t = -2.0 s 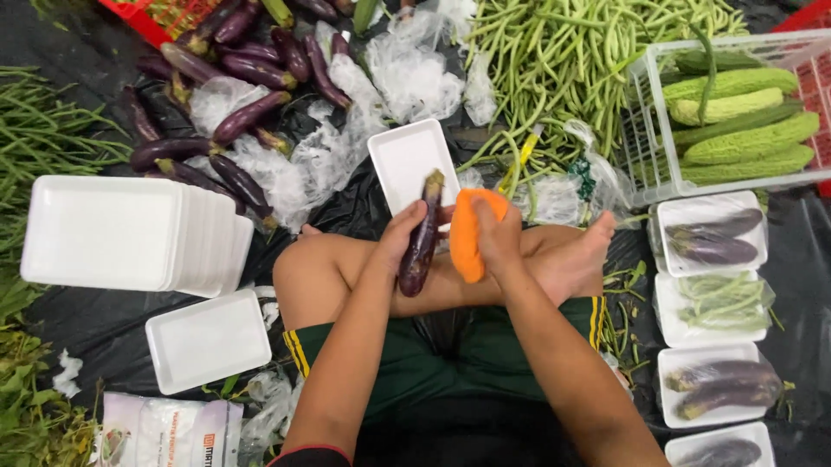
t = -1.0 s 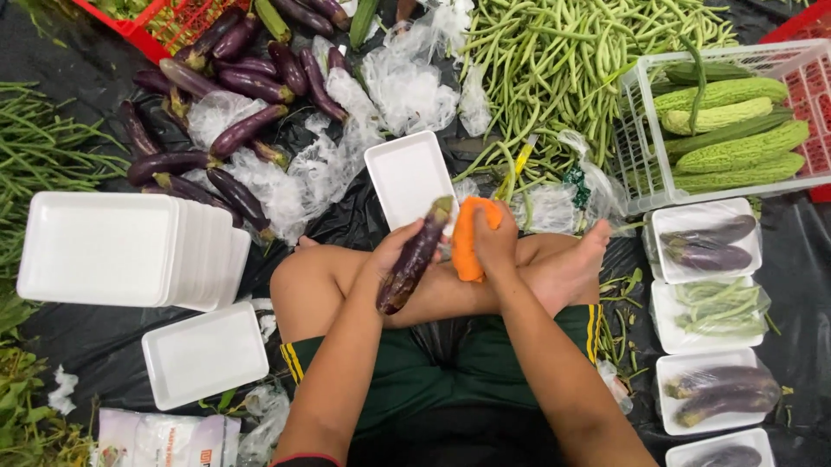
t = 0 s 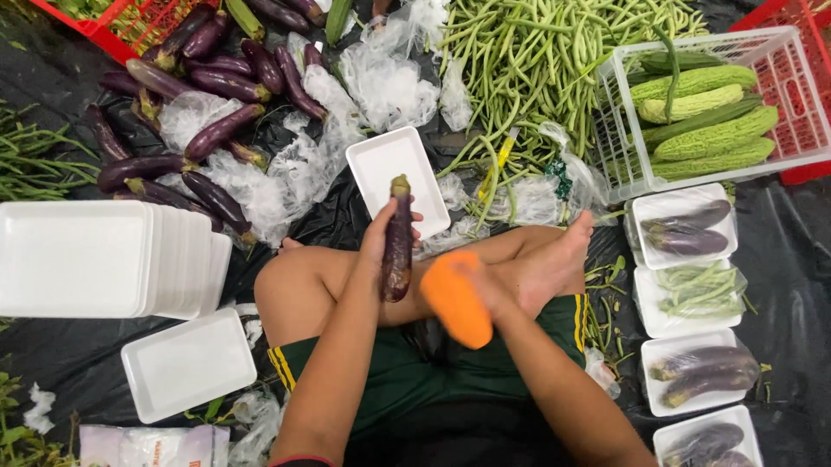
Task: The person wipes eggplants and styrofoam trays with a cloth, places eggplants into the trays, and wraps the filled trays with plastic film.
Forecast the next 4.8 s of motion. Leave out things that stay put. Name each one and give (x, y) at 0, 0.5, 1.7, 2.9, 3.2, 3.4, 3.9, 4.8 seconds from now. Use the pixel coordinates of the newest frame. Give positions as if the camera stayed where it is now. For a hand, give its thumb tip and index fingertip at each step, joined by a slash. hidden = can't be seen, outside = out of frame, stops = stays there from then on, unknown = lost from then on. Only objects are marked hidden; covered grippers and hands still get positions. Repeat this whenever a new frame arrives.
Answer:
long purple eggplant: (397, 240) (409, 243) (413, 249) (420, 256) (419, 258) (424, 252) (415, 253) (409, 256)
orange cloth: (456, 298) (467, 283) (442, 230) (439, 229) (439, 241) (451, 230) (437, 276) (423, 253)
left hand: (393, 200)/(409, 202) (398, 200)/(412, 209) (414, 210)/(416, 208) (420, 222)/(428, 209) (419, 218)/(427, 212) (422, 217)/(432, 215) (411, 214)/(428, 212) (402, 210)/(426, 213)
right hand: (452, 265)/(454, 272) (472, 240)/(457, 251) (447, 218)/(452, 207) (436, 236)/(434, 190) (434, 247)/(436, 233) (448, 231)/(456, 224) (427, 271)/(445, 275) (420, 243)/(435, 254)

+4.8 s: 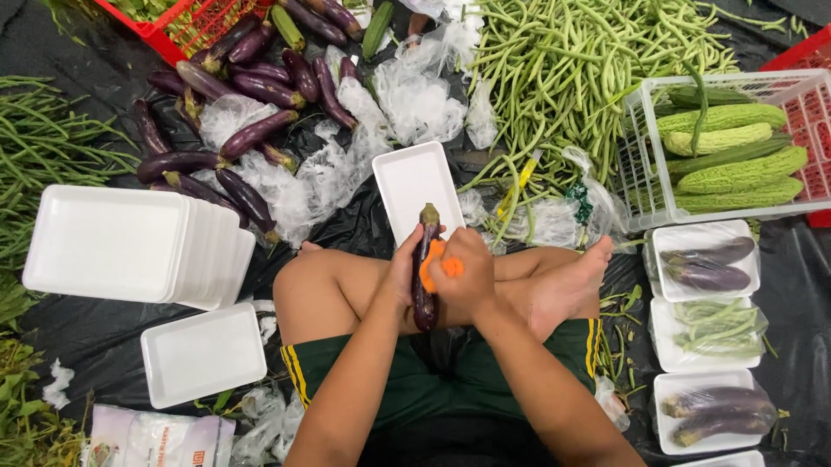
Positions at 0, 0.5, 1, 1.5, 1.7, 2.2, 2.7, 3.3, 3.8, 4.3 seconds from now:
long purple eggplant: (423, 269) (441, 269) (432, 272) (443, 275) (427, 271) (430, 275) (428, 279) (444, 286) stops
orange cloth: (438, 266) (484, 263) (457, 295) (478, 242) (448, 280) (475, 273) (451, 286) (463, 240) (493, 253) (479, 246)
left hand: (420, 223)/(443, 228) (448, 239)/(449, 234) (435, 235)/(445, 233) (438, 237)/(450, 240) (426, 228)/(446, 233) (434, 234)/(445, 237) (424, 231)/(449, 238) (445, 244)/(453, 238) (452, 242)/(451, 244) (454, 244)/(456, 243)
right hand: (435, 256)/(448, 267) (487, 249)/(494, 263) (454, 285)/(467, 297) (483, 232)/(488, 244) (438, 269)/(453, 280) (474, 263)/(482, 273) (443, 279)/(455, 281) (452, 234)/(461, 242) (501, 233)/(501, 238) (471, 243)/(481, 246)

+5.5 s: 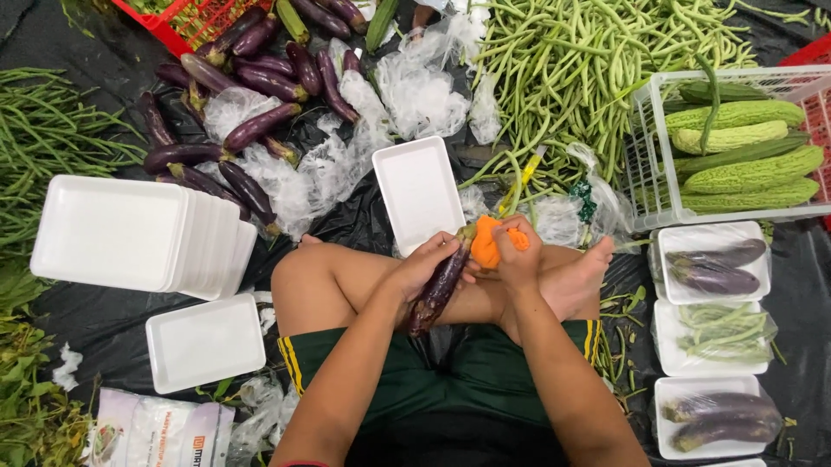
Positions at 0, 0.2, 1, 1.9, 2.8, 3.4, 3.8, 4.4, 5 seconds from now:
long purple eggplant: (443, 280) (443, 281) (440, 281) (440, 276) (439, 275) (438, 279) (438, 278) (439, 274) (429, 270)
left hand: (457, 241)/(459, 245) (459, 240)/(460, 252) (460, 247)/(459, 256) (445, 227)/(455, 235) (449, 229)/(454, 224) (455, 246)/(455, 241) (455, 242)/(453, 245) (456, 238)/(455, 233) (430, 226)/(441, 223)
right hand: (498, 229)/(500, 236) (504, 225)/(504, 235) (501, 223)/(500, 236) (501, 224)/(497, 233) (500, 224)/(495, 233) (492, 218)/(491, 229) (490, 218)/(490, 231) (490, 217)/(489, 230) (480, 230)/(490, 230)

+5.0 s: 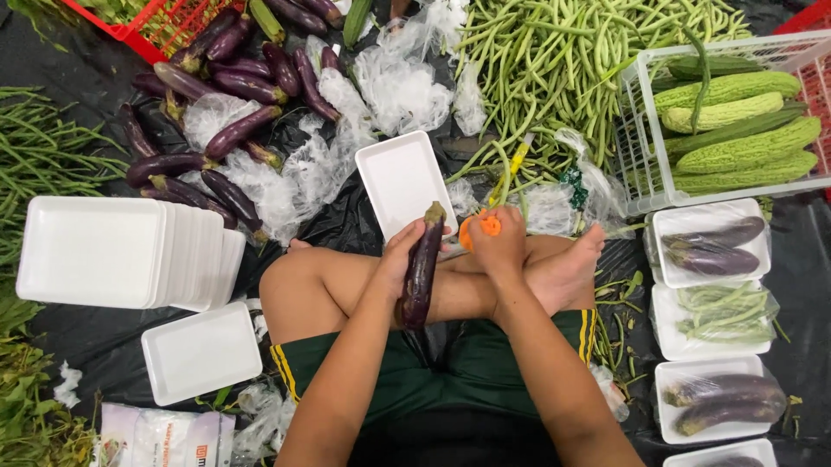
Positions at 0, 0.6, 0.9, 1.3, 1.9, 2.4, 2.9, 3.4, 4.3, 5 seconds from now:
long purple eggplant: (422, 266) (434, 277) (434, 276) (434, 274) (434, 273) (434, 276) (436, 278) (434, 273) (428, 260) (421, 273)
orange cloth: (476, 230) (482, 242) (475, 245) (486, 235) (480, 241) (475, 245) (480, 245) (467, 263) (479, 240) (478, 234)
left hand: (421, 221)/(433, 217) (448, 235)/(451, 231) (444, 231)/(449, 227) (441, 227)/(455, 226) (453, 232)/(450, 225) (447, 233)/(452, 230) (461, 240)/(458, 231) (453, 232)/(450, 225) (417, 216)/(430, 213) (420, 220)/(445, 233)
right hand: (472, 222)/(482, 221) (489, 213)/(482, 222) (476, 224)/(473, 229) (500, 211)/(498, 221) (492, 220)/(490, 228) (476, 225)/(477, 231) (483, 226)/(481, 228) (463, 249)/(462, 248) (495, 223)/(489, 227) (493, 213)/(490, 222)

